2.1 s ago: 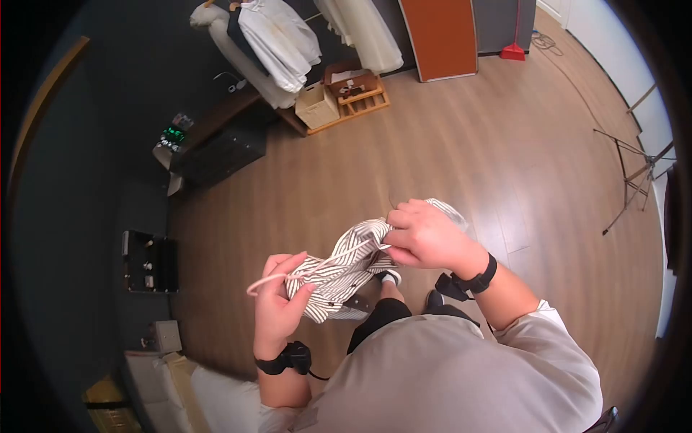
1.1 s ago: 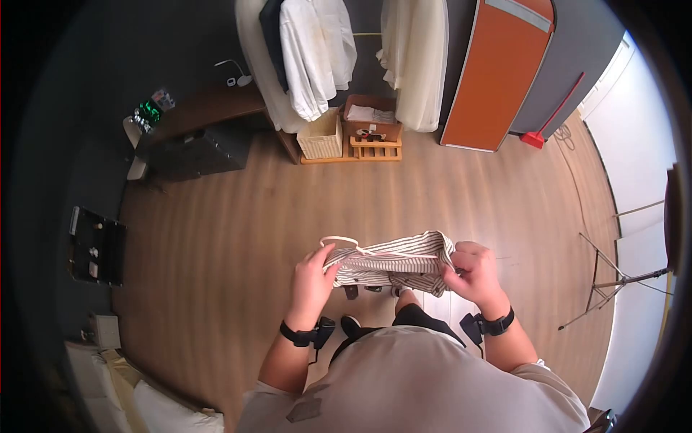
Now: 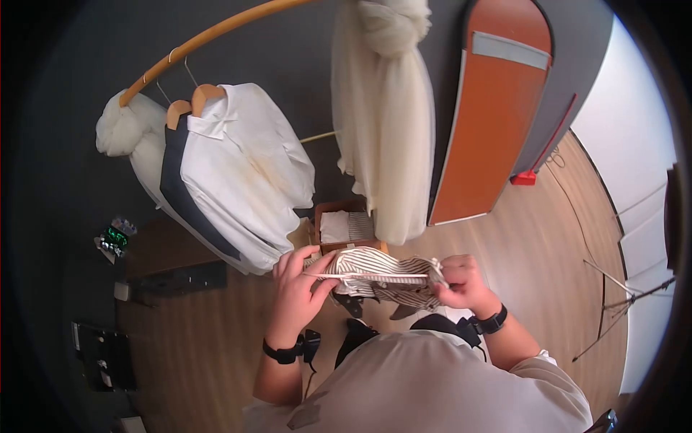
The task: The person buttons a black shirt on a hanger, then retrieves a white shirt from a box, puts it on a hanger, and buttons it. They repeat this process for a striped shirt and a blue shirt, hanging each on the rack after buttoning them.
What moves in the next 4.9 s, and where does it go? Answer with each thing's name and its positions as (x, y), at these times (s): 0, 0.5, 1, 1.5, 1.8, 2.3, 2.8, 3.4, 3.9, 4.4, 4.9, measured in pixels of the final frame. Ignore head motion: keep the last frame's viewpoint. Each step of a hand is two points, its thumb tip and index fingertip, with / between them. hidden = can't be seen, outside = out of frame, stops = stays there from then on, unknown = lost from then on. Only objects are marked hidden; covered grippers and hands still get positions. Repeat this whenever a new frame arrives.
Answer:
striped shirt: (384, 278) (336, 189) (289, 102) (256, 94) (246, 101) (248, 93) (254, 109) (256, 109) (258, 103) (259, 104) (252, 109)
pink plastic hanger: (362, 276) (314, 153) (273, 57) (232, 54) stops
left hand: (332, 277)/(329, 253) (292, 200)/(284, 190) (251, 76)/(242, 77) (214, 87)/(208, 86) (210, 99)/(205, 92) (239, 118)/(232, 108) (268, 123)/(254, 133) (245, 130)/(248, 140) (265, 121)/(269, 125) (276, 132)/(265, 122) (270, 138)/(260, 133)
right hand: (435, 284)/(451, 286) (373, 163)/(386, 168) (312, 70)/(318, 81) (276, 51)/(285, 58) (269, 58)/(276, 62) (282, 75)/(283, 74) (263, 119)/(270, 118) (275, 109)/(284, 119) (279, 117)/(278, 118) (286, 117)/(285, 105) (281, 97)/(272, 95)

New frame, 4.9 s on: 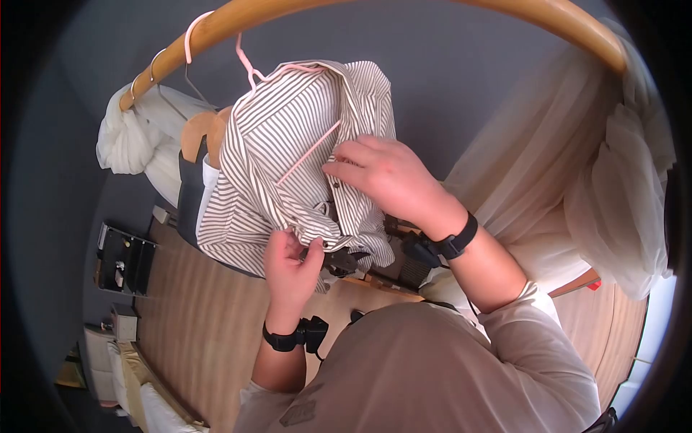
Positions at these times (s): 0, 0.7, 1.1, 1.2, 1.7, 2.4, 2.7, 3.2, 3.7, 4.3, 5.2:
striped shirt: (301, 184) (286, 191) (291, 197) (294, 195) (296, 197) (295, 197) (292, 198) (293, 195) (293, 192) (292, 199) (296, 191)
left hand: (320, 240)/(304, 229) (312, 242)/(299, 242) (303, 227)/(300, 225) (298, 226)/(296, 220) (303, 228)/(294, 216) (319, 234)/(307, 224) (320, 223)/(313, 224) (280, 216)/(283, 218) (278, 223)/(279, 228) (309, 207)/(303, 208) (310, 204)/(297, 200)
right hand: (355, 183)/(340, 174) (343, 178)/(348, 175) (310, 201)/(335, 194) (312, 200)/(338, 196) (313, 195)/(337, 194) (315, 195)/(345, 200) (311, 198)/(334, 199) (333, 213)/(334, 194) (355, 163)/(348, 161) (317, 205)/(316, 188) (321, 175)/(309, 161)

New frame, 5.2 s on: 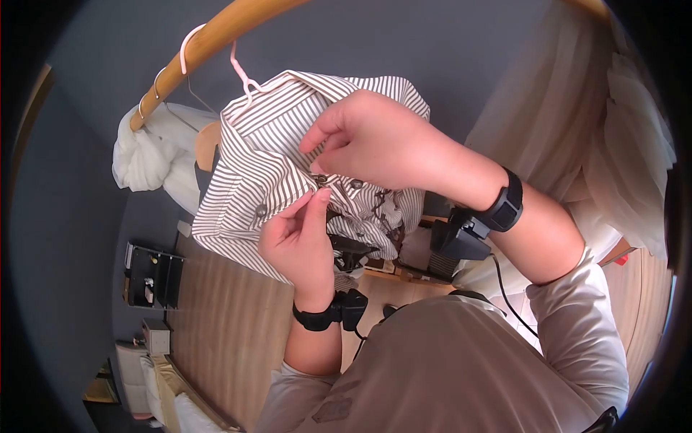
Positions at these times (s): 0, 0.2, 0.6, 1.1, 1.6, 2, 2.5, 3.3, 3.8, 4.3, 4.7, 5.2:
striped shirt: (303, 182) (304, 181) (303, 182) (304, 181) (308, 176) (319, 172) (320, 180) (322, 185) (322, 186) (324, 181) (368, 162) (346, 180)
pink plastic hanger: (250, 86) (250, 86) (250, 86) (250, 86) (250, 86) (250, 86) (250, 86) (250, 86) (250, 86) (240, 85) (265, 80) (258, 76)
left hand: (319, 194)/(306, 191) (320, 190)/(306, 186) (324, 189)/(310, 186) (317, 196)/(312, 191) (328, 209)/(323, 203) (249, 198)/(230, 179) (225, 223)/(221, 221) (232, 244)/(199, 233) (265, 268)/(253, 253) (247, 235)/(249, 226) (244, 238)/(243, 225) (245, 256)/(234, 233)
right hand: (323, 163)/(311, 151) (323, 160)/(309, 149) (319, 165)/(307, 149) (326, 163)/(306, 149) (332, 169)/(312, 153) (327, 84)/(319, 53) (314, 51)/(315, 50) (371, 65)/(368, 72) (408, 99)/(410, 93) (278, 84)/(276, 65) (321, 66)/(320, 69) (345, 91)/(346, 57)

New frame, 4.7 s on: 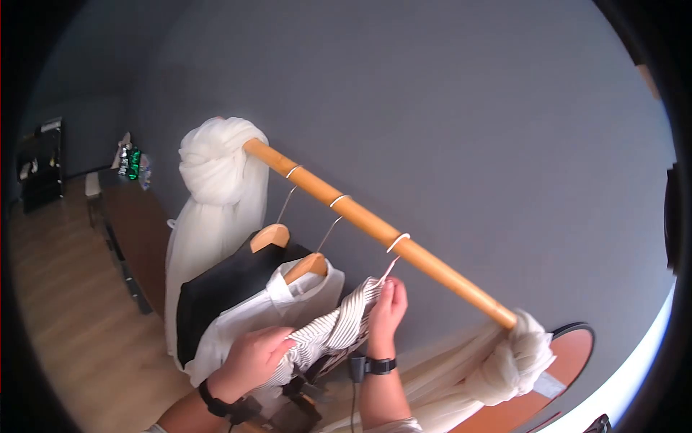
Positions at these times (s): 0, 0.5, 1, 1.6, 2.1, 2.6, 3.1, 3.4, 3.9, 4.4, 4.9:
striped shirt: (330, 333) (321, 338) (311, 330) (311, 330) (311, 330) hidden hidden hidden hidden hidden hidden
left hand: (293, 343)/(294, 333) (263, 349)/(264, 327) (152, 432)/(150, 429) outside unknown
right hand: (386, 282)/(381, 281) (398, 310)/(407, 294) (335, 423)/(337, 417) (315, 425)/(313, 419) outside outside unknown

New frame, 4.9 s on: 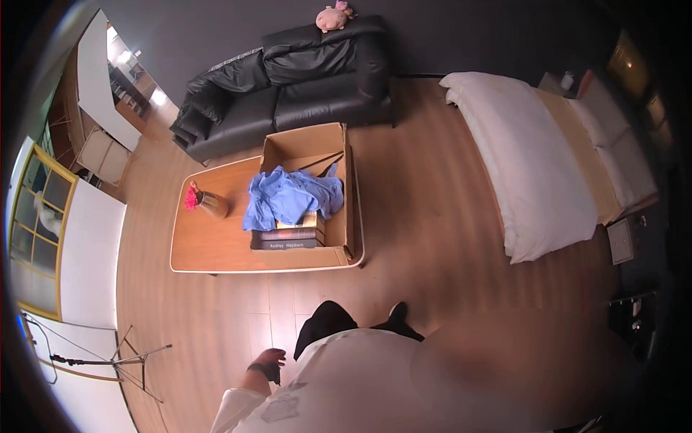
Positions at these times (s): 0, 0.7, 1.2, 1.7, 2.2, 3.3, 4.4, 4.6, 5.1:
blue shirt: (292, 197) (292, 197) (289, 194) (290, 212) (300, 226) (296, 223) (341, 167) (434, 177) (494, 379)
black plastic hanger: (327, 163) (327, 163) (327, 163) (327, 163) (312, 170) (324, 157) (439, 361) (443, 401) outside
left hand: (283, 351)/(284, 351) (243, 242)/(238, 236) (259, 200)/(255, 191) (242, 254)/(239, 252) (260, 238)/(252, 238) (260, 237)/(248, 234) (338, 128)/(337, 120) (463, 243)/(470, 229) (512, 387)/(519, 384)
right hand: (449, 353)/(448, 355) (392, 235)/(394, 236) (317, 202)/(320, 198) (298, 223)/(297, 224) (312, 177)/(313, 174) (315, 160)/(313, 152) (452, 371)/(449, 364) (463, 413)/(456, 406) outside

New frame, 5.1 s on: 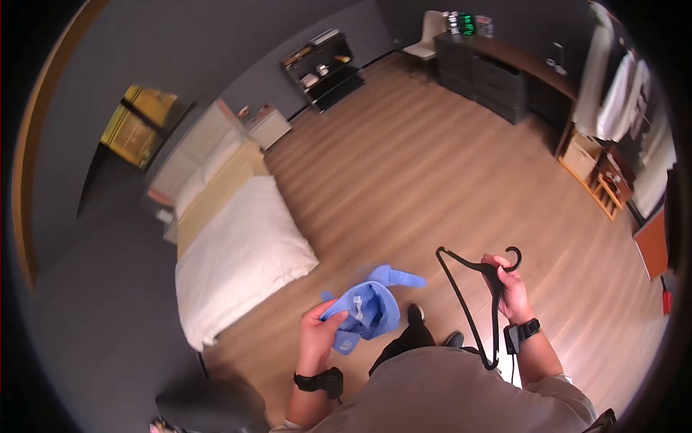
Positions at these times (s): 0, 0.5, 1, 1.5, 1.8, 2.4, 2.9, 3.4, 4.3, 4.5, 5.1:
blue shirt: (368, 306) (436, 219) (503, 210) (629, 261) (652, 256) (651, 193) (659, 173) hidden hidden hidden hidden
black plastic hanger: (481, 290) (493, 207) (558, 221) (645, 257) (661, 252) (659, 184) (665, 171) hidden hidden hidden hidden
left hand: (347, 312)/(345, 299) (405, 197)/(410, 191) (504, 204)/(509, 200) (625, 242)/(630, 242) (627, 241)/(635, 233) (642, 191)/(643, 190) (654, 164)/(654, 161) unknown
right hand: (501, 266)/(496, 257) (513, 228)/(505, 211) (553, 238)/(550, 224) (626, 260)/(637, 234) (646, 258)/(652, 238) (658, 185)/(657, 174) unknown

